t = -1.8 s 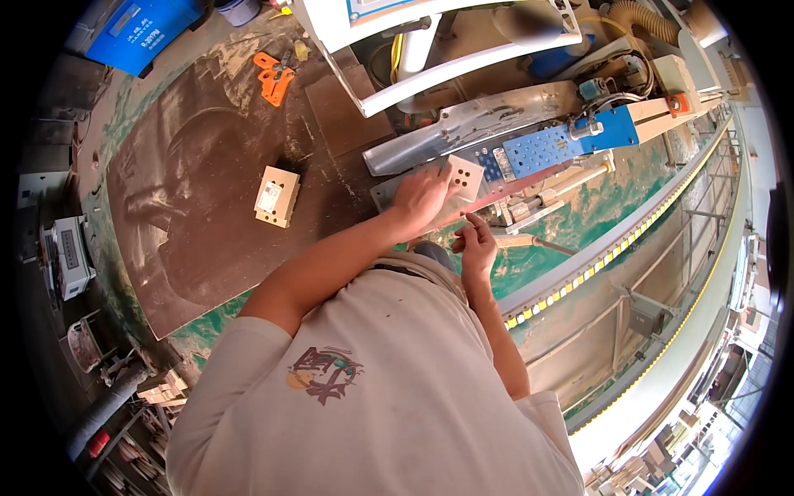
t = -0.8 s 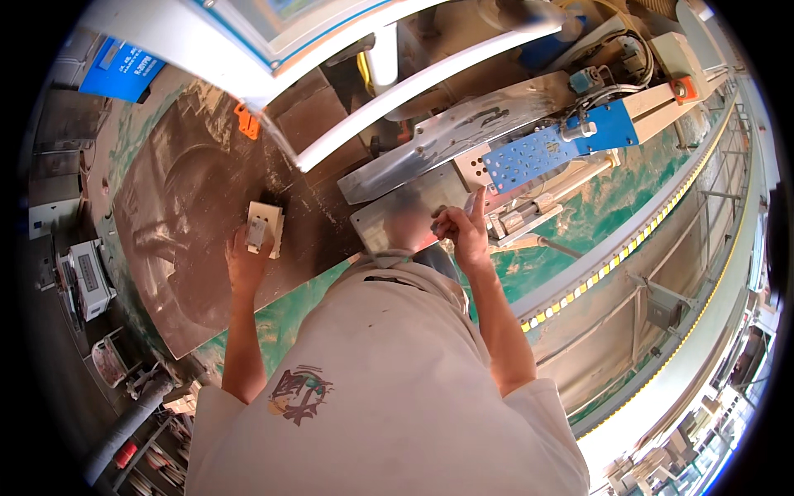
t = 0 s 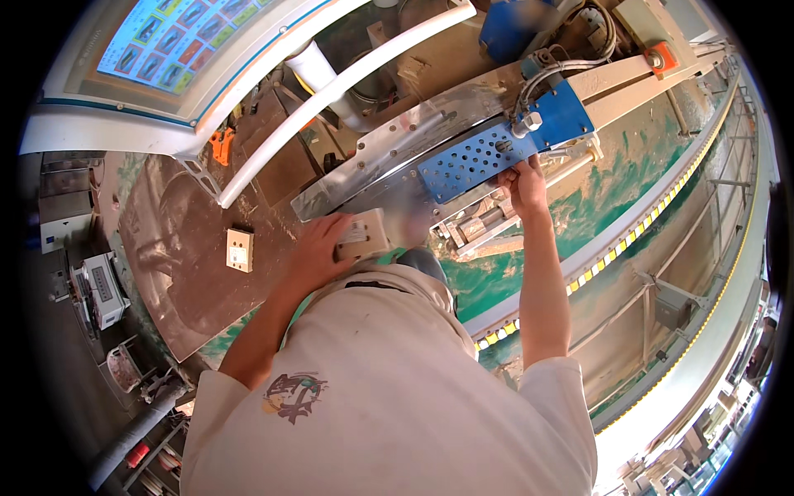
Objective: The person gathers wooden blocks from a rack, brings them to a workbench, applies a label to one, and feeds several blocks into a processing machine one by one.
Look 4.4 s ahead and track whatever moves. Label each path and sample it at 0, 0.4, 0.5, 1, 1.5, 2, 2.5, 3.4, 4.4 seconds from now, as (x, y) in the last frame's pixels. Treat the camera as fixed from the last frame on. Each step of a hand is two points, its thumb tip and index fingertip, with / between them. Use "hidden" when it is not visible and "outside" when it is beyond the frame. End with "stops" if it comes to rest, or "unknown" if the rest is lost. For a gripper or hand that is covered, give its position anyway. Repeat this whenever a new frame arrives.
small drilled wooden block with label: (362, 233) (411, 214) (416, 204) (409, 188) (409, 190) (460, 148) hidden hidden hidden
small drilled wooden block with label: (239, 249) (239, 249) (239, 249) (239, 249) (247, 244) (324, 241) (347, 235) (393, 245) (398, 194)
left hand: (350, 260)/(349, 219) (388, 217)/(400, 194) (386, 205)/(386, 182) (269, 232)/(259, 221) (258, 260)/(236, 238) (320, 267)/(312, 227) (347, 265)/(341, 225) (387, 225)/(375, 218) (276, 247)/(280, 241)
right hand: (513, 160)/(512, 149) (434, 232)/(436, 216) (423, 242)/(432, 222) (384, 238)/(419, 212) (381, 235)/(419, 209) (445, 201)/(452, 182) (508, 167)/(509, 150) (422, 267)/(428, 253) (371, 244)/(411, 217)

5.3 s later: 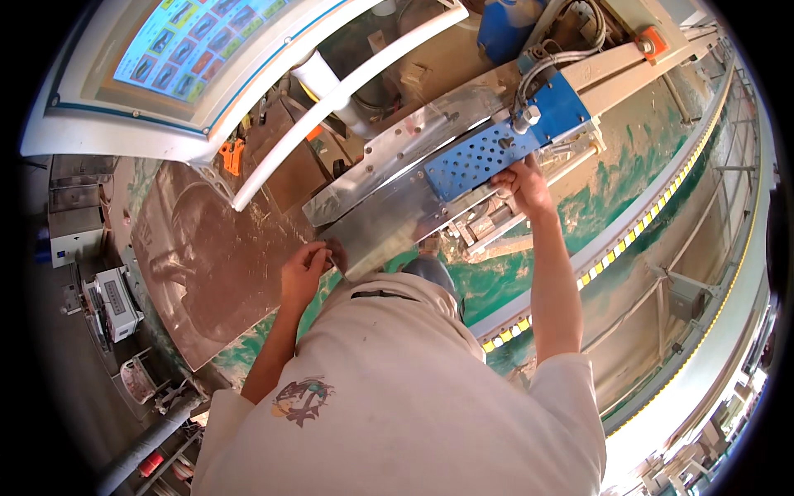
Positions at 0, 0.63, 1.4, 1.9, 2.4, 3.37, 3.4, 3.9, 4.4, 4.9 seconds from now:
small drilled wooden block with label: hidden hidden hidden outside outside outside outside outside outside (315, 449)
small drilled wooden block with label: hidden hidden hidden hidden hidden hidden hidden hidden (364, 495) (327, 423)
long drilled wooden block with label: hidden hidden outside outside outside outside outside (364, 490) (356, 482) (310, 429)
long drilled wooden block with label: hidden hidden outside outside outside outside outside (360, 489) (351, 479) (317, 446)
left hand: (321, 252)/(324, 246) (265, 236)/(250, 219) (361, 318)/(359, 305) (415, 480)/(428, 481) outside outside outside (364, 490)/(371, 475) (357, 468)/(372, 471) (306, 418)/(330, 404)
right hand: (508, 162)/(509, 146) (462, 349)/(468, 334) (379, 469)/(388, 463) outside outside outside outside outside outside/(384, 485) (320, 443)/(344, 432)

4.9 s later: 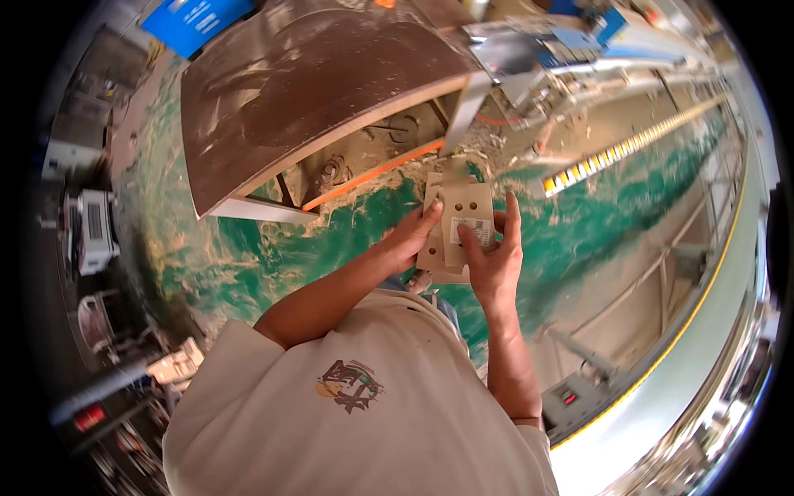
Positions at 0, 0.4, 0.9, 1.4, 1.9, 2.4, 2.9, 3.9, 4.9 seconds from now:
small drilled wooden block with label: (468, 223) (472, 112) (529, 53) (528, 47) (569, 37) hidden hidden hidden hidden
small drilled wooden block with label: (452, 229) (426, 119) (403, 52) (396, 40) (415, 40) (519, 64) (519, 56) (519, 55) hidden
long drilled wooden block with label: (435, 223) (407, 113) (388, 46) (396, 35) (405, 26) (405, 26) (405, 26) (400, 33) (399, 37)
long drilled wooden block with label: (434, 267) (412, 149) (381, 64) (387, 57) (394, 50) (400, 43) stops
left hand: (437, 200)/(457, 202) (419, 104)/(425, 111) (405, 40)/(404, 50) (400, 56)/(384, 35) (423, 59)/(416, 35) (516, 78)/(518, 57) (496, 40)/(489, 24) (391, 64)/(375, 41) (388, 58)/(375, 37)
right hand: (462, 230)/(509, 196) (488, 108)/(483, 108) (537, 60)/(540, 67) (515, 65)/(532, 71) (564, 60)/(562, 60) (585, 64)/(582, 60) (518, 72)/(524, 76) (508, 70)/(527, 74) (580, 60)/(577, 57)

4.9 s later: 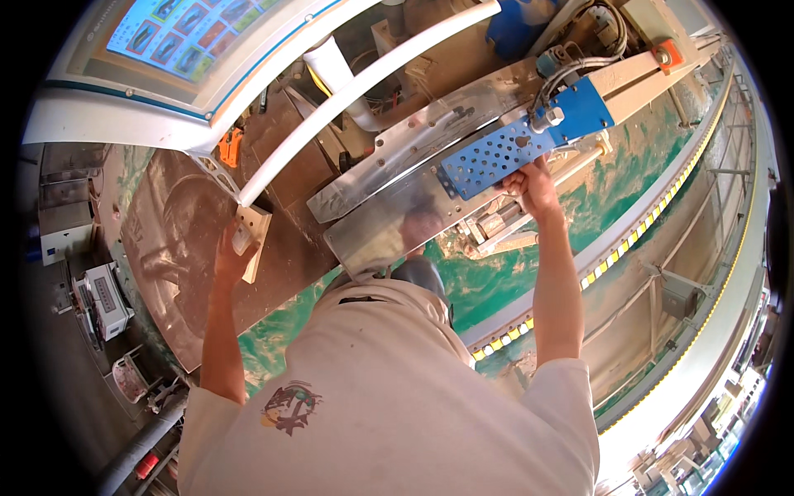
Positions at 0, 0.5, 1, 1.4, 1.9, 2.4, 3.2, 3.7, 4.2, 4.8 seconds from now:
long drilled wooden block with label: (251, 231) (249, 237) (337, 251) (395, 211) (397, 204) (420, 190) hidden hidden hidden hidden
long drilled wooden block with label: (254, 254) (254, 254) (254, 254) (254, 254) (250, 235) (257, 229) (255, 227) (287, 247) (363, 246) (395, 203)
left hand: (256, 244)/(236, 218) (245, 232)/(237, 230) (322, 259)/(337, 256) (348, 261)/(358, 258) (258, 238)/(248, 224) (271, 249)/(244, 223) (267, 248)/(241, 221) (290, 243)/(274, 221) (336, 263)/(339, 261) (348, 244)/(342, 249)
right hand: (520, 159)/(519, 145) (452, 224)/(448, 211) (375, 262)/(374, 264) (422, 243)/(438, 224) (385, 243)/(424, 216) (410, 227)/(434, 203) (528, 155)/(523, 148) (348, 275)/(347, 243) (416, 243)/(410, 240) (390, 238)/(427, 213)

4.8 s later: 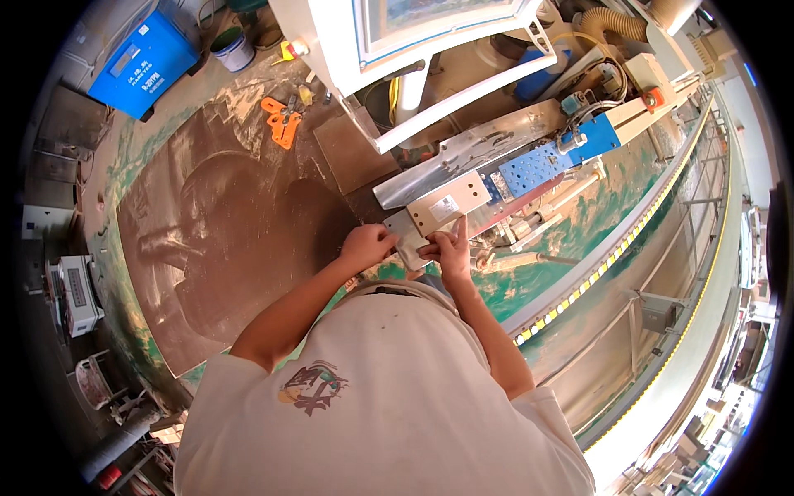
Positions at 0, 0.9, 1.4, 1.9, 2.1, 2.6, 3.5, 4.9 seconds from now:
long drilled wooden block with label: (448, 202) (521, 157) hidden hidden hidden hidden hidden hidden
left hand: (396, 238)/(386, 245) (319, 251)/(320, 257) (333, 268)/(332, 273) (359, 315)/(356, 299) (345, 303)/(332, 294) (375, 346)/(363, 346) (558, 312)/(553, 312) (656, 231)/(652, 231)
right hand: (438, 235)/(465, 218) (513, 191)/(514, 184) (543, 195)/(544, 182) (509, 375)/(507, 368) (474, 408)/(473, 408) (480, 446)/(478, 445) (617, 407)/(628, 410) (700, 283)/(703, 289)

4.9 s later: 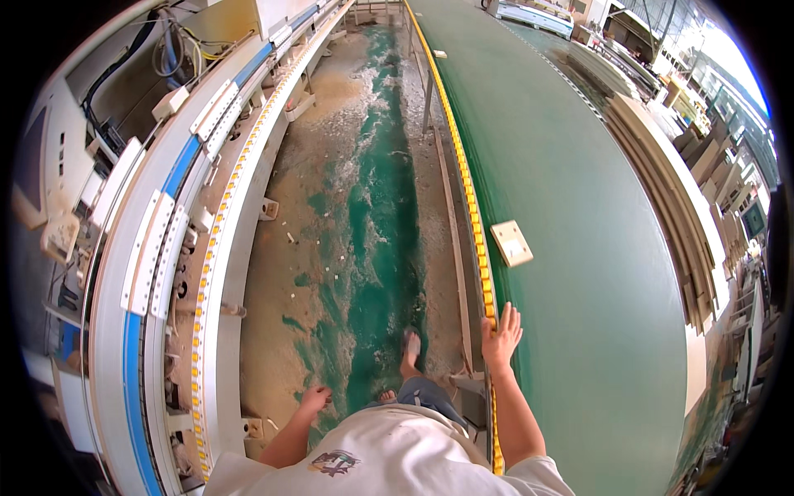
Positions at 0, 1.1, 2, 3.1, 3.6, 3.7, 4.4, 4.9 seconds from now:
wide drilled wooden block with label: (511, 243) (537, 208) (423, 339) outside hidden hidden hidden hidden
small square wooden block with label: (439, 53) (439, 53) (515, 202) outside outside outside hidden hidden
left hand: (328, 390)/(330, 390) (453, 96)/(450, 94) (503, 212)/(521, 202) outside outside outside unknown
right hand: (484, 321)/(510, 304) (529, 274)/(529, 281) (395, 365)/(400, 403) outside outside unknown

